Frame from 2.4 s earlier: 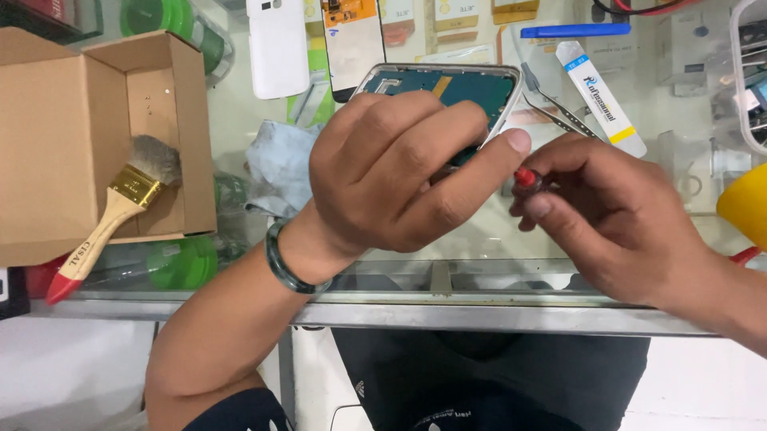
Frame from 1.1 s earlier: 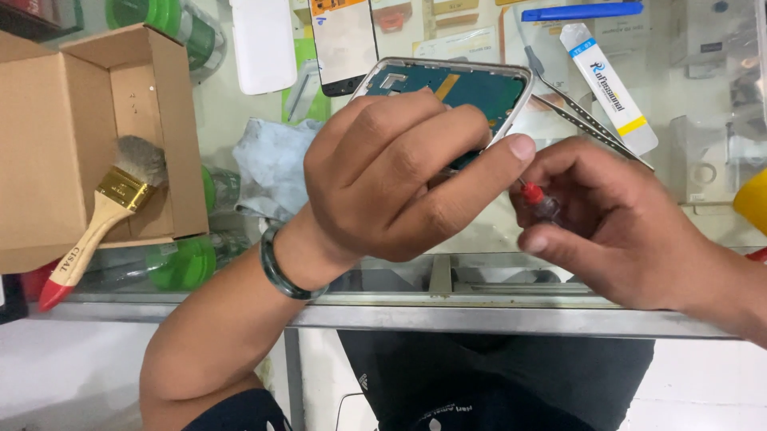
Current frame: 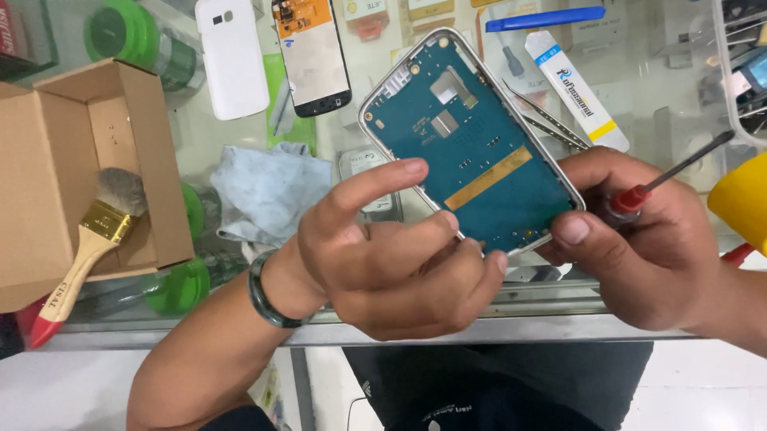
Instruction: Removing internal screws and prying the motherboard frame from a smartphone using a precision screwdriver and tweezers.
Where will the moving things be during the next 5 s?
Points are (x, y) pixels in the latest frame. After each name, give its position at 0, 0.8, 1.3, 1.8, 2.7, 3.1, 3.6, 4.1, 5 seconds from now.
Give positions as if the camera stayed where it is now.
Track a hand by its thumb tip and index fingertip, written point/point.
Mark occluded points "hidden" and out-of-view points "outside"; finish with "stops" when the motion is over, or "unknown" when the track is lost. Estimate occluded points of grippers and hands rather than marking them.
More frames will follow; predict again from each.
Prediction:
white smartphone body with teal motherboard: (472, 146) (457, 205) (429, 184) (437, 183) (419, 164) (393, 137) (398, 138) (402, 139) (413, 139)
screwdriver with red and clear handle: (630, 201) (575, 184) (556, 218) (582, 230) (562, 209) (531, 183) (512, 183) (510, 181) (528, 189)
left hand: (476, 264)/(491, 260) (477, 267)/(470, 216) (387, 192)/(426, 145) (399, 193)/(436, 149) (417, 203)/(426, 142) (422, 186)/(414, 116) (426, 194)/(418, 126) (426, 192)/(424, 125) (439, 187)/(436, 126)
right hand: (562, 224)/(540, 212) (568, 210)/(517, 196) (555, 258)/(587, 201) (591, 263)/(607, 205) (576, 252)/(581, 179) (570, 220)/(542, 200) (543, 199)/(513, 191) (545, 190)/(516, 196) (516, 209)/(532, 176)

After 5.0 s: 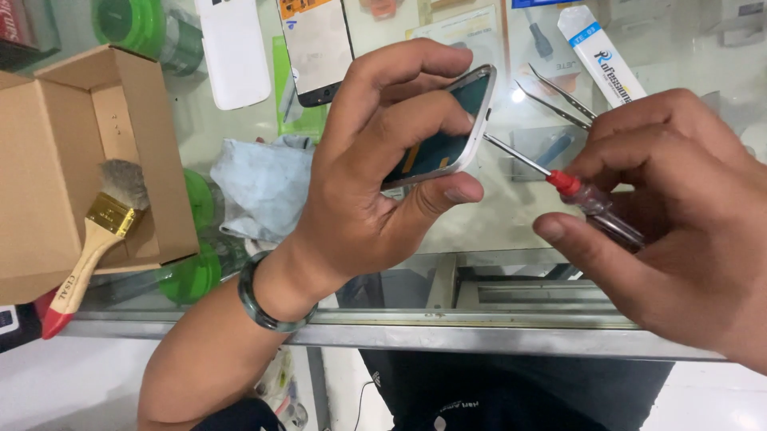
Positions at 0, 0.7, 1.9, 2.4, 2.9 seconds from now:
white smartphone body with teal motherboard: (441, 132) (448, 129) (417, 102) (426, 132) (429, 133)
screwdriver with red and clear handle: (569, 187) (567, 188) (566, 192) (592, 154) (594, 155)
tiny screw: hidden hidden (475, 147) (508, 100) (511, 106)
left hand: (471, 190)/(469, 116) (475, 185)/(473, 115) (448, 135)/(435, 78) (483, 177)/(473, 139) (479, 188)/(473, 141)
right hand: (553, 209)/(574, 172) (579, 203)/(557, 171) (567, 216)/(581, 185) (590, 181)/(605, 152) (589, 179)/(605, 151)

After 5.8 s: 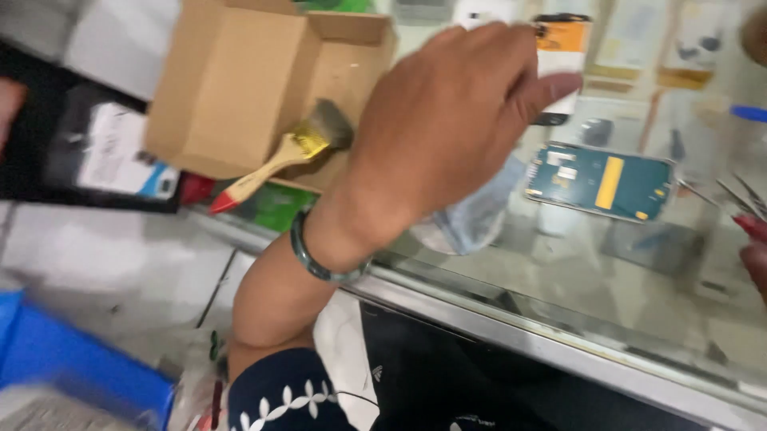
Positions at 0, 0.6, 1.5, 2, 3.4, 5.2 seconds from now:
white smartphone body with teal motherboard: (602, 182) (617, 198) (613, 204) (619, 205) (717, 201) hidden
screwdriver with red and clear handle: (749, 224) outside outside (760, 269) outside hidden
left hand: (569, 83)/(503, 98) (596, 244)/(630, 172) (587, 254)/(633, 178) (591, 248)/(638, 182) (686, 273)/(697, 174) (532, 182)/(537, 173)
right hand: (747, 250)/(734, 223) outside outside outside (726, 241)/(721, 208) unknown

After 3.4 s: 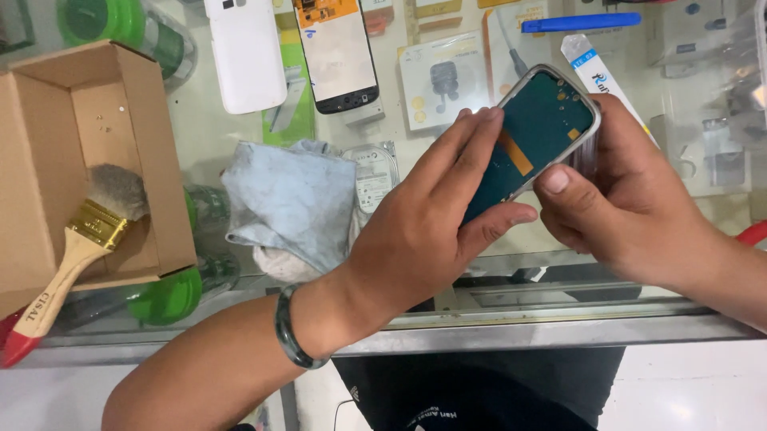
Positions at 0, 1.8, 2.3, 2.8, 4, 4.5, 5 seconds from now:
white smartphone body with teal motherboard: (523, 144) hidden hidden hidden (514, 219) stops
screwdriver with red and clear handle: (586, 153) hidden hidden hidden (590, 178) stops
left hand: (528, 223)/(496, 122) (352, 189)/(342, 184) (338, 318)/(321, 345) (341, 318)/(319, 345) (490, 190)/(483, 185) (473, 191)/(465, 176) (470, 196)/(464, 186)

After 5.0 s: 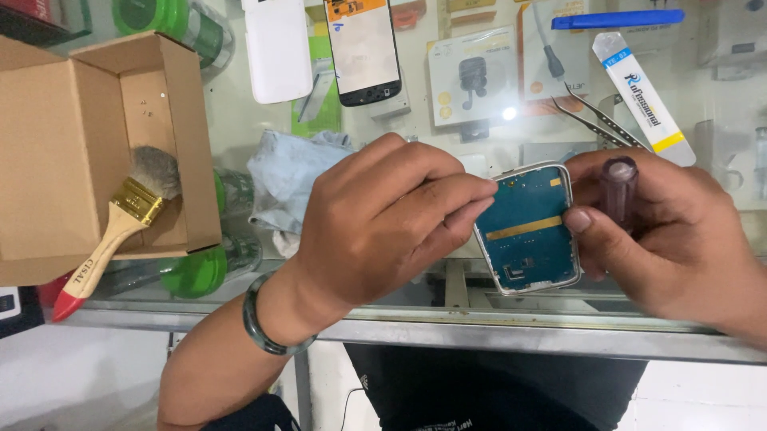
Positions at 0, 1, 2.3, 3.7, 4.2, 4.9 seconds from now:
white smartphone body with teal motherboard: (527, 229) (524, 242) (522, 243) (537, 254) (536, 255) (522, 243)
screwdriver with red and clear handle: (618, 192) (596, 207) (592, 210) (581, 213) (585, 210) (606, 212)
left hand: (487, 199)/(481, 189) (460, 179)/(481, 194) (475, 198)/(482, 176) (490, 189)/(463, 230) (473, 189)/(462, 211) (436, 183)/(439, 191)
right hand: (571, 219)/(559, 184) (559, 225)/(539, 189) (556, 229)/(528, 189) (556, 229)/(526, 197) (555, 231)/(529, 195) (551, 248)/(540, 190)

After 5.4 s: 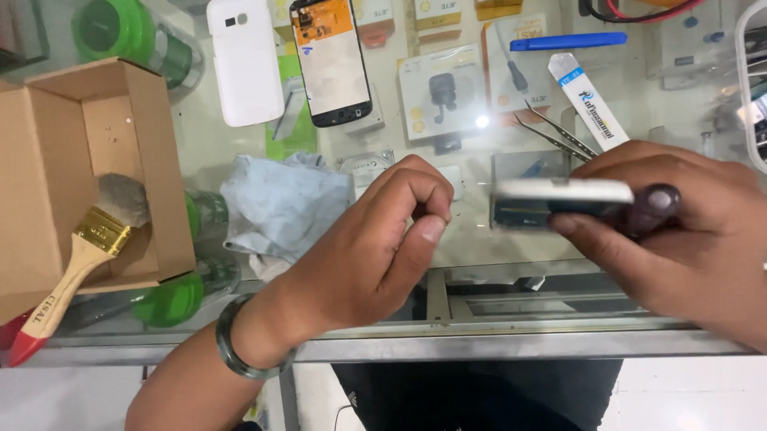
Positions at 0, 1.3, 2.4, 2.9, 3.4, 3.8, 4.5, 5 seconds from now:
white smartphone body with teal motherboard: (558, 204) (497, 213) (482, 235) (508, 236) (512, 234) (507, 232) (487, 218) (499, 261)
screwdriver with red and clear handle: (652, 208) (569, 196) (557, 180) stops
left hand: (432, 218)/(440, 224) (453, 231)/(468, 235) (463, 250)/(479, 236) (488, 261)/(500, 251) (491, 263)/(513, 242) (481, 269)/(465, 270) (489, 315)/(501, 313) (495, 258)/(462, 172)
right hand: (556, 218)/(578, 204) (512, 223)/(531, 189) (544, 233)/(552, 223) (514, 260)/(523, 250) (545, 234)/(553, 244) (548, 259)/(567, 260) (538, 310)/(553, 297) (525, 241)/(543, 232)

